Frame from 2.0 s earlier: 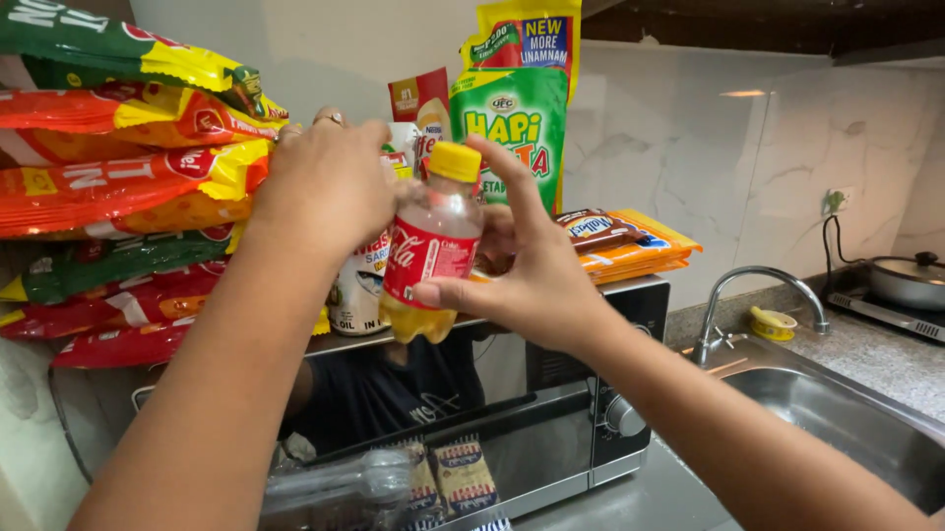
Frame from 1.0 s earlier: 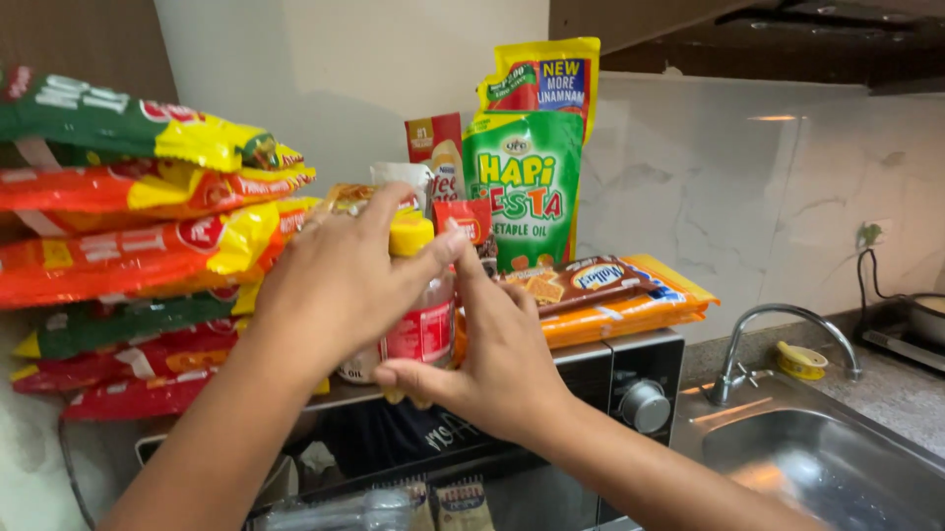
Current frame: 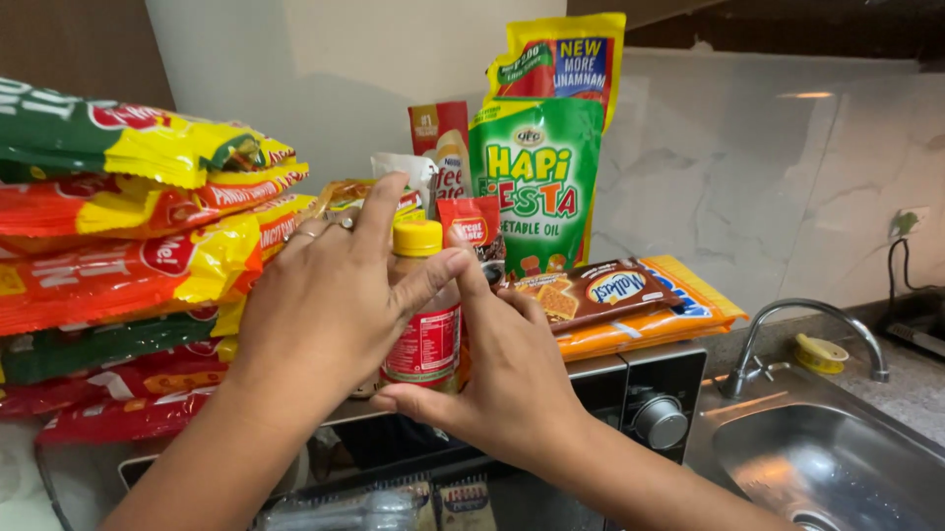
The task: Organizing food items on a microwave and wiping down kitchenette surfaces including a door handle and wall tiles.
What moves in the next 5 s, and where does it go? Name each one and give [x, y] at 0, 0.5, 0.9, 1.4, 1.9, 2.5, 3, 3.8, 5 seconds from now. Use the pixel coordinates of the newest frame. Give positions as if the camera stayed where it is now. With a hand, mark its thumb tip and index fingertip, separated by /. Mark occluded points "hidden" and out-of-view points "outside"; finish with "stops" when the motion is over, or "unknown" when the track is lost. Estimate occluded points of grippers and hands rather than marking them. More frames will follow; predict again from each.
small Coca-Cola bottle with yellow cap: [422, 313] [426, 321] [423, 327] [447, 310] [469, 213] [451, 238] [437, 247] [410, 287] [417, 292]
left hand: [463, 258]/[391, 176] [453, 255]/[387, 188] [467, 256]/[392, 181] [447, 219]/[402, 137] [409, 289]/[412, 195] [377, 291]/[404, 184] [362, 282]/[377, 224] [351, 311]/[376, 196] [376, 301]/[411, 193]
right hand: [385, 397]/[452, 254] [382, 404]/[449, 265] [379, 403]/[469, 262] [428, 380]/[455, 260] [455, 266]/[499, 161] [435, 289]/[472, 201] [433, 298]/[467, 205] [417, 335]/[437, 239] [418, 339]/[438, 196]

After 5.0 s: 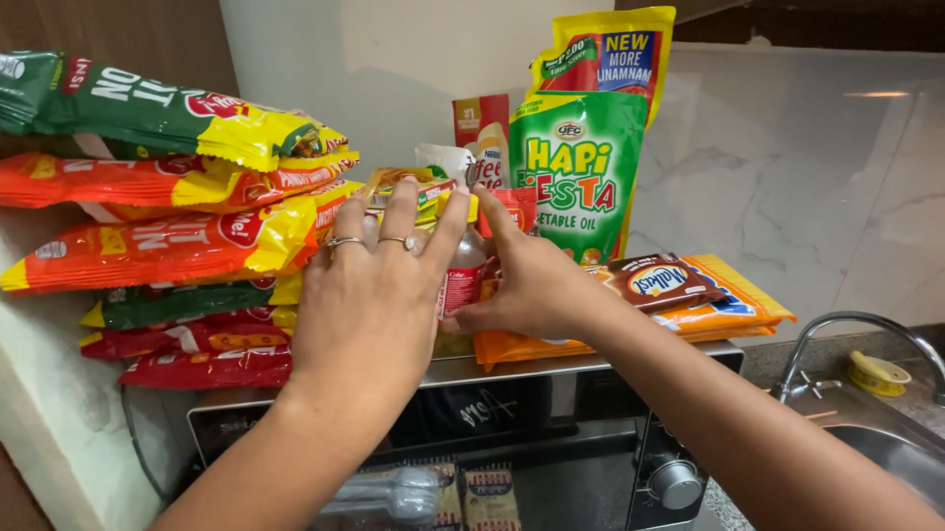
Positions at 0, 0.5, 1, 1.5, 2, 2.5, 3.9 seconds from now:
small Coca-Cola bottle with yellow cap: [459, 277] [442, 287] [442, 287] [442, 287] [442, 287] [442, 287] hidden
orange snack packet: [650, 322] [650, 322] [650, 322] [624, 322] [629, 323] [600, 335] hidden
brown Malkist cracker pack: [639, 283] [639, 283] [639, 283] [624, 290] [629, 292] [595, 298] hidden
left hand: [417, 288]/[455, 183] [418, 304]/[430, 237] [493, 372]/[504, 313] [499, 357]/[492, 330] [506, 359]/[504, 327] [421, 388]/[401, 338] unknown
right hand: [454, 328]/[480, 189] [464, 331]/[483, 182] [655, 267]/[661, 199] [712, 278]/[713, 263] [726, 276]/[723, 263] [557, 246]/[575, 199] outside

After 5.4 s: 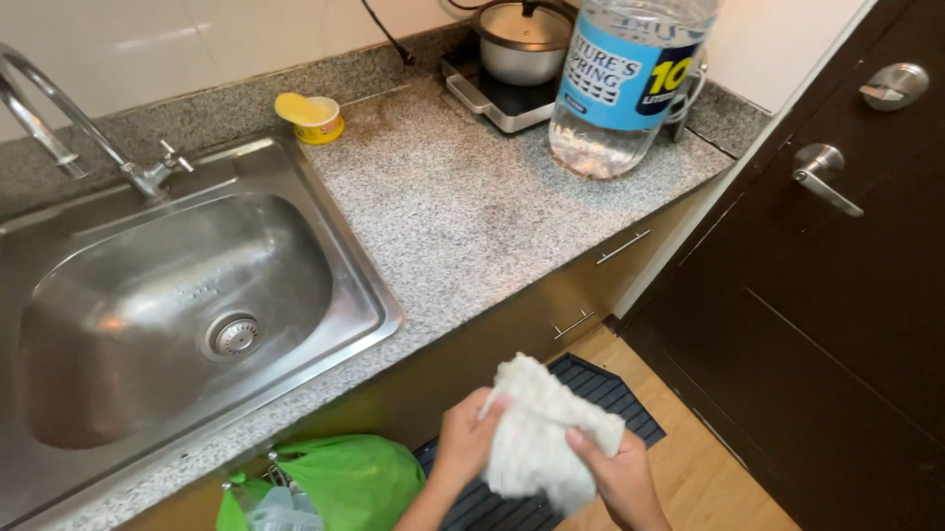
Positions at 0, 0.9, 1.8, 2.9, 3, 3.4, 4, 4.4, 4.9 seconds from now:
white cleaning cloth: [542, 434] [645, 386] [795, 229] outside outside stops
left hand: [503, 406]/[506, 405] [639, 416]/[654, 407] [825, 185]/[796, 199] [801, 165]/[793, 168] [798, 189]/[794, 198] [824, 207]/[814, 208] [827, 208]/[814, 211] [806, 202]/[807, 178] [806, 199]/[799, 177]
right hand: [574, 440]/[569, 431] [680, 404]/[654, 394] [794, 224]/[802, 227] outside outside outside outside outside outside

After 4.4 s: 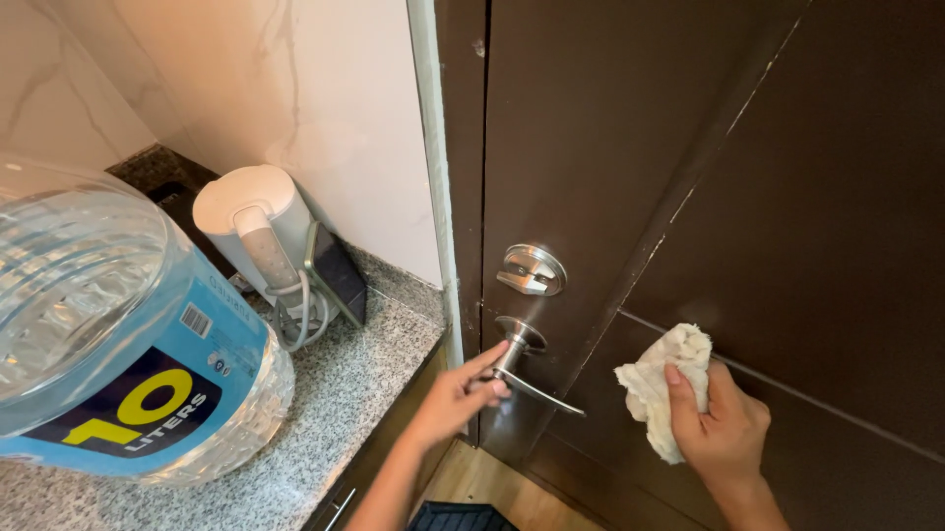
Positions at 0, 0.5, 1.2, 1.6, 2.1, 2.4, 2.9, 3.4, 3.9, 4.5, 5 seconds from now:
white cleaning cloth: [663, 388] [660, 388] [660, 389] [533, 389] [523, 382] [649, 390] [466, 288] [575, 208] [625, 233] [606, 188] [642, 343]
left hand: [502, 387]/[499, 340] [502, 380]/[495, 336] [541, 388]/[536, 380] [508, 362]/[514, 372] [509, 357]/[511, 377] [538, 377]/[521, 345] [474, 299]/[476, 264] [580, 247]/[592, 182] [637, 265]/[655, 210] [630, 245]/[641, 165] [614, 374]/[637, 332]
right hand: [679, 368]/[684, 370] [675, 372]/[682, 374] [673, 373]/[681, 370] [552, 394]/[556, 364] [535, 403]/[542, 388] [658, 409]/[656, 378] [726, 387]/[737, 351] [716, 360]/[725, 355] [719, 369]/[728, 364] [734, 368]/[733, 362] [723, 390]/[733, 379]

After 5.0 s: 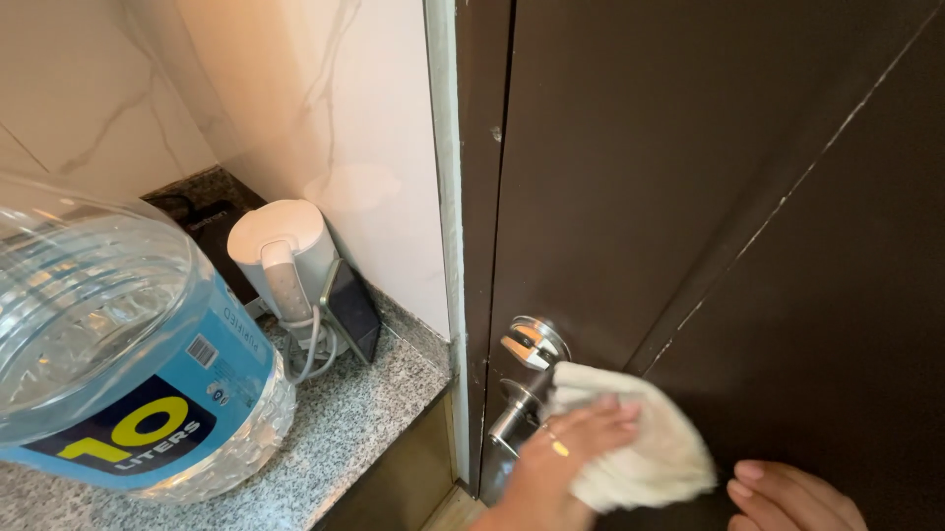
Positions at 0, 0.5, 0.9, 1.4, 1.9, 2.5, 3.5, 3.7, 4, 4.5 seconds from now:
white cleaning cloth: [632, 440] [430, 366] outside [555, 519] [342, 429] [239, 11] outside outside [319, 115] [337, 124]
left hand: [598, 469]/[628, 427] [449, 380]/[428, 349] outside/[621, 495] outside/[530, 518] [324, 468]/[313, 432] [198, 228]/[118, 158] [224, 83]/[250, 45] [229, 63]/[257, 26] [287, 87]/[267, 56] [363, 128]/[309, 82]
right hand: [726, 504]/[738, 494] [721, 519]/[716, 492] [703, 472]/[713, 480] outside/[545, 493] [314, 529]/[354, 401] [253, 90]/[253, 72] [267, 64]/[280, 54] [276, 61]/[286, 50] [308, 81]/[301, 64] [288, 56]/[304, 54]

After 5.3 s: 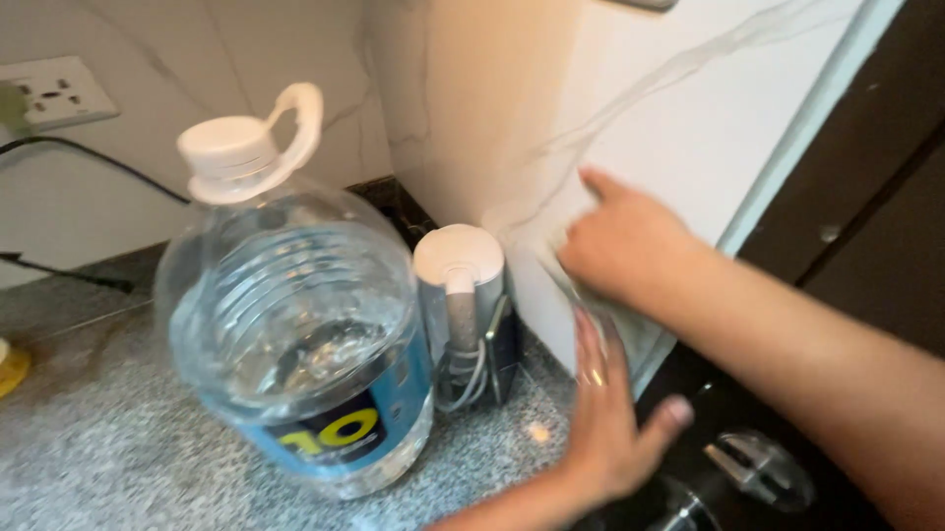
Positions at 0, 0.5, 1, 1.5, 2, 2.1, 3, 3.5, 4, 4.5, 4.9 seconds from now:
white cleaning cloth: [591, 288] [595, 363] outside outside outside outside outside outside outside outside outside
left hand: [685, 393]/[606, 312] [643, 500]/[605, 395] outside outside outside outside outside outside outside outside outside
right hand: [599, 256]/[607, 258] [616, 366]/[618, 359] outside outside outside outside outside outside outside outside outside

